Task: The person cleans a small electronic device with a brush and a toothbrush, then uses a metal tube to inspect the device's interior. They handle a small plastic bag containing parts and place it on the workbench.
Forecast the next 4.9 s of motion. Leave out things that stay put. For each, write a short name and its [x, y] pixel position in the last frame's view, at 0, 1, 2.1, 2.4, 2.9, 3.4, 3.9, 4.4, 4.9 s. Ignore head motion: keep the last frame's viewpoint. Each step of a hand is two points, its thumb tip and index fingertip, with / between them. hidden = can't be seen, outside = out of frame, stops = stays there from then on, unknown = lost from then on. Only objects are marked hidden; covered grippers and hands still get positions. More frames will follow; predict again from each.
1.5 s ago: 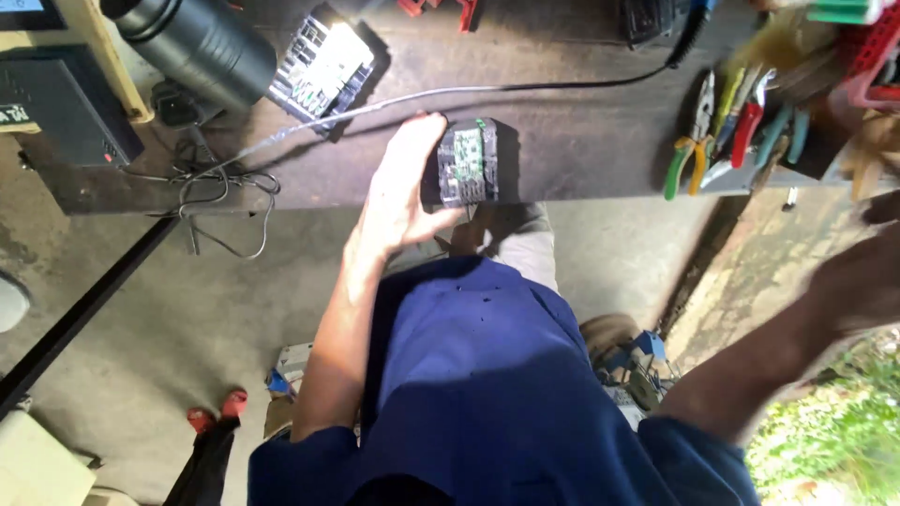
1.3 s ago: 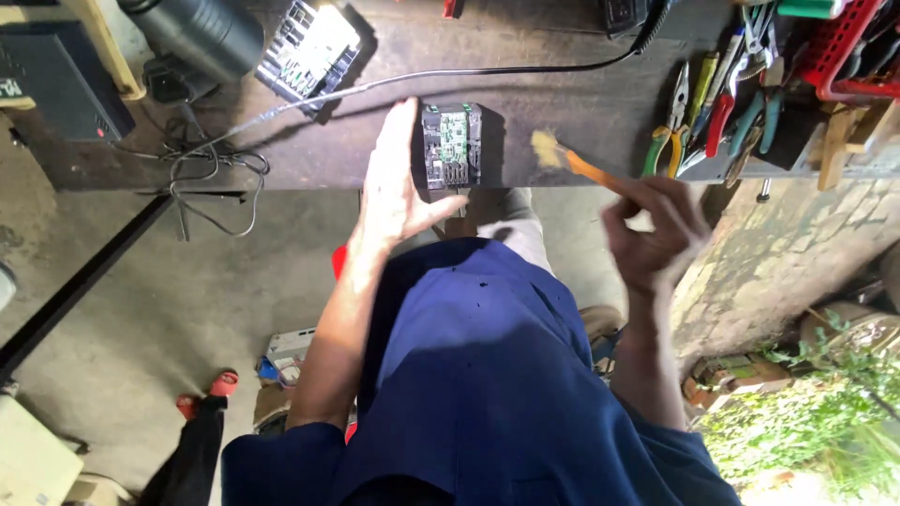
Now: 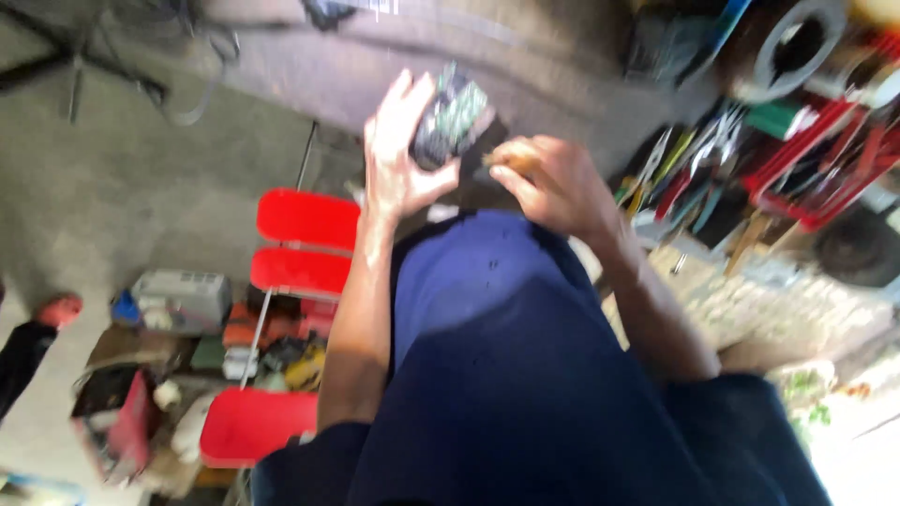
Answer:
black battery pack with green circuit board: [451, 117] [444, 111] [453, 101] [445, 95] [440, 123] [422, 132] [422, 133] [415, 134] [422, 113]
orange-handled paintbrush: [512, 159] [524, 126] [461, 167] [450, 173] [539, 175] [463, 149] [497, 151] [456, 155] [537, 101]
left hand: [458, 155]/[436, 76] [457, 155]/[431, 76] [460, 159]/[424, 78] [450, 168]/[421, 76] [445, 163]/[411, 89] [426, 179]/[417, 100] [419, 170]/[418, 102] [410, 169]/[415, 101] [420, 156]/[404, 77]
right hand: [506, 160]/[506, 152] [503, 94]/[504, 94] [424, 160]/[442, 153] [427, 164]/[436, 160] [490, 161]/[522, 151] [409, 164]/[427, 131] [434, 154]/[436, 142] [440, 135]/[441, 137] [530, 139]/[545, 126]

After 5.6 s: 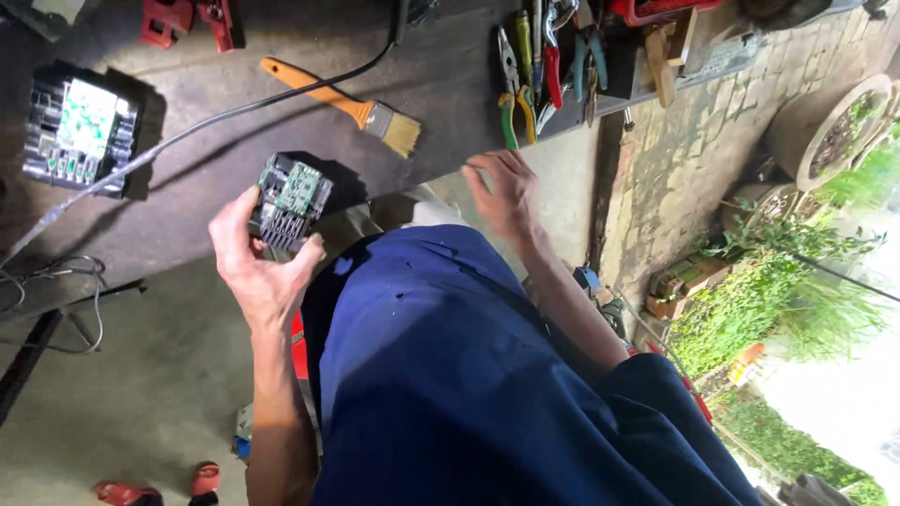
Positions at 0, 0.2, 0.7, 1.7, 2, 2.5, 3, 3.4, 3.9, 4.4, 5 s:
black battery pack with green circuit board: [290, 202] [290, 201] [286, 197] [303, 181] [286, 191] [275, 195] [258, 199] [247, 201] [255, 205] [253, 205] [253, 190]
white and purple toothbrush: hidden hidden hidden hidden hidden hidden [331, 201] [317, 202] [356, 190] [309, 207] [310, 215]
left hand: [319, 233]/[254, 192] [320, 234]/[252, 190] [288, 226]/[244, 194] [332, 212]/[267, 176] [323, 223]/[253, 185] [299, 224]/[249, 185] [278, 228]/[238, 186] [272, 231]/[233, 187] [275, 232]/[233, 190] [273, 233]/[230, 189] [279, 226]/[223, 184]
right hand: [465, 164]/[469, 162] [533, 137]/[532, 138] [618, 97]/[614, 97] [594, 3]/[581, 29] outside/[590, 11] [610, 3]/[607, 5] [303, 214]/[312, 197] [281, 215]/[303, 216] [293, 203]/[320, 204] [266, 221]/[284, 215] [268, 213]/[298, 216]

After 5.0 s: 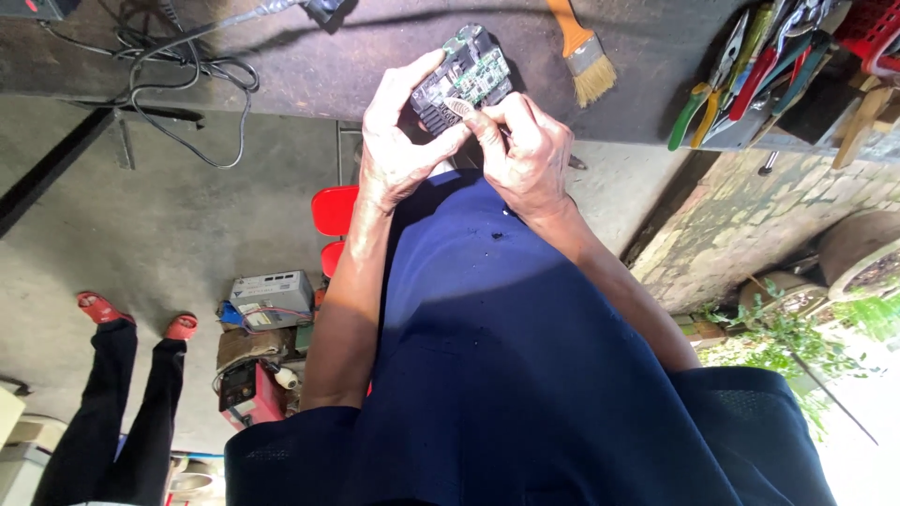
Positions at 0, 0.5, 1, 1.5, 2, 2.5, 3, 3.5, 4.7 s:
black battery pack with green circuit board: [461, 80] [467, 71] [463, 67] stops
white and purple toothbrush: [506, 132] [499, 150] [498, 145] [499, 142] [570, 124] [503, 131] [506, 126] [510, 127] [515, 144]
left hand: [465, 129]/[436, 59] [478, 124]/[430, 55] [472, 122]/[429, 52] [472, 117]/[428, 46] [474, 115]/[424, 41] stops
right hand: [468, 112]/[490, 127] [472, 121]/[488, 140] [466, 118]/[485, 141] [468, 113]/[488, 139] [532, 85]/[542, 112] [468, 95]/[491, 122] [465, 90]/[487, 122] [476, 82]/[497, 117] [479, 108]/[503, 139]

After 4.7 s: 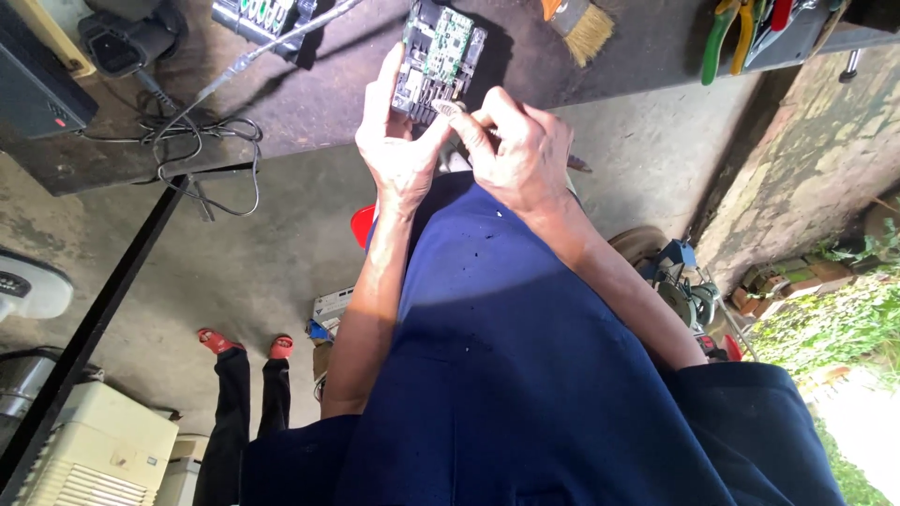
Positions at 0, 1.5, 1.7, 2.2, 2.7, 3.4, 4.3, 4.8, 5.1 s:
white and purple toothbrush: [499, 132] [510, 90] [512, 75] [555, 37] [516, 64] [515, 89] [505, 87] [555, 120] [509, 90]
right hand: [452, 106]/[487, 130] [472, 65]/[505, 88] [468, 58]/[493, 77] [506, 14]/[534, 43] [478, 43]/[505, 62] [467, 71]/[500, 90] [465, 73]/[489, 87] [514, 98]/[535, 113] [478, 78]/[488, 87]

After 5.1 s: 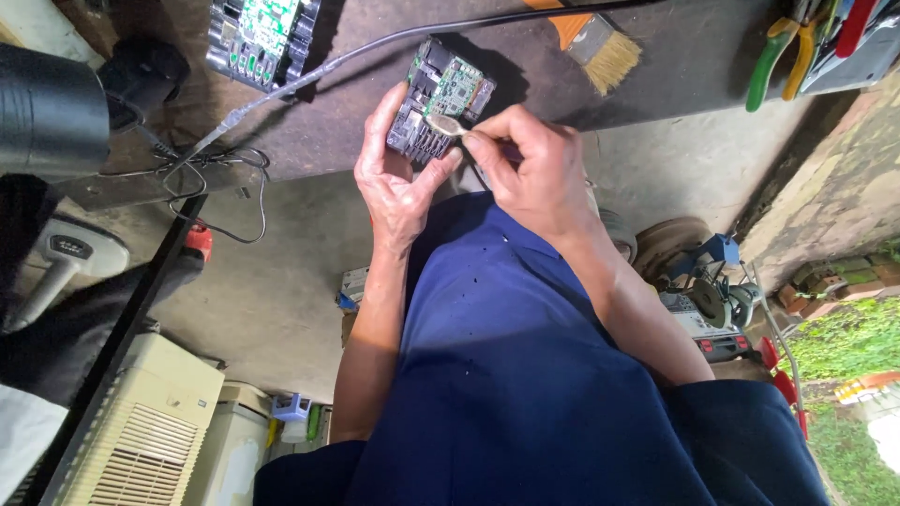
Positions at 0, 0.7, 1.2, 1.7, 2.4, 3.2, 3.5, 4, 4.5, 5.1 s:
black battery pack with green circuit board: [440, 101] [443, 104] [440, 105] [444, 104] [445, 153] [440, 148] [438, 150] [435, 148] [432, 150] [413, 145]
white and purple toothbrush: [506, 149] [498, 146] [494, 142] [497, 153] [547, 157] [539, 163] [533, 163] [529, 159] [523, 156] [688, 30]
left hand: [458, 155]/[403, 90] [459, 152]/[405, 92] [457, 154]/[403, 92] [458, 155]/[405, 93] [448, 206]/[418, 129] [444, 202]/[409, 129] [446, 202]/[408, 130] [444, 203]/[406, 130] [442, 203]/[403, 130] [424, 186]/[382, 130]
right hand: [474, 136]/[484, 143] [462, 125]/[483, 148] [457, 130]/[479, 143] [461, 139]/[480, 155] [503, 163]/[504, 126] [505, 146]/[499, 115] [500, 143]/[493, 112] [496, 141]/[489, 110] [493, 141]/[485, 110] [654, 12]/outside

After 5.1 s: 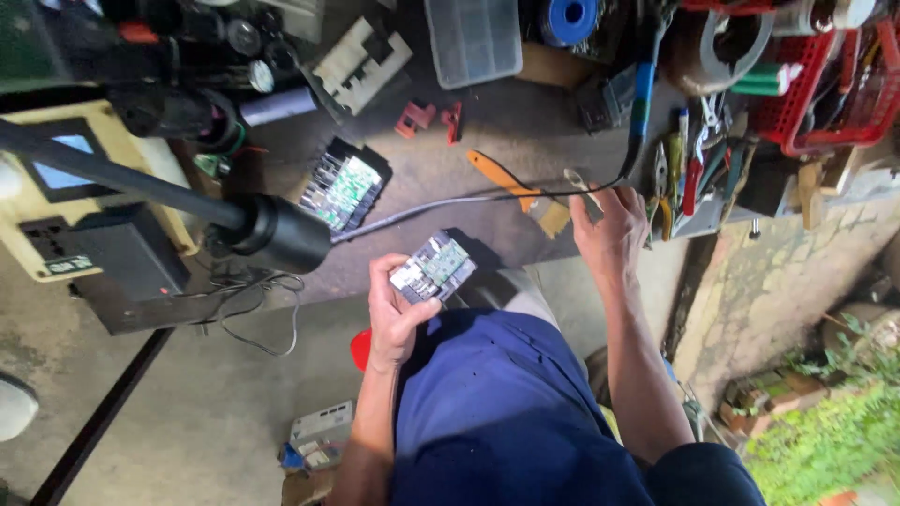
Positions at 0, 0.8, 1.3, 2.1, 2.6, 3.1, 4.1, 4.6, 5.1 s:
black battery pack with green circuit board: [432, 270] [396, 312] [416, 287] [448, 247] stops
small dark metal tube: hidden hidden hidden [484, 272] [530, 302] [542, 290] [541, 298] hidden hidden
black gooseneck lamp: [281, 235] [281, 235] [281, 235] [281, 235] [279, 221] [288, 256] [162, 224] [301, 241] [286, 251]
left hand: [439, 300]/[405, 261] [390, 357]/[371, 305] unknown
right hand: [580, 194]/[589, 186] [161, 178]/[125, 96] outside [468, 282]/[473, 250] [511, 310]/[519, 293] [524, 306]/[534, 283] [526, 304]/[533, 292] [500, 292]/[504, 284] [499, 290]/[503, 278]

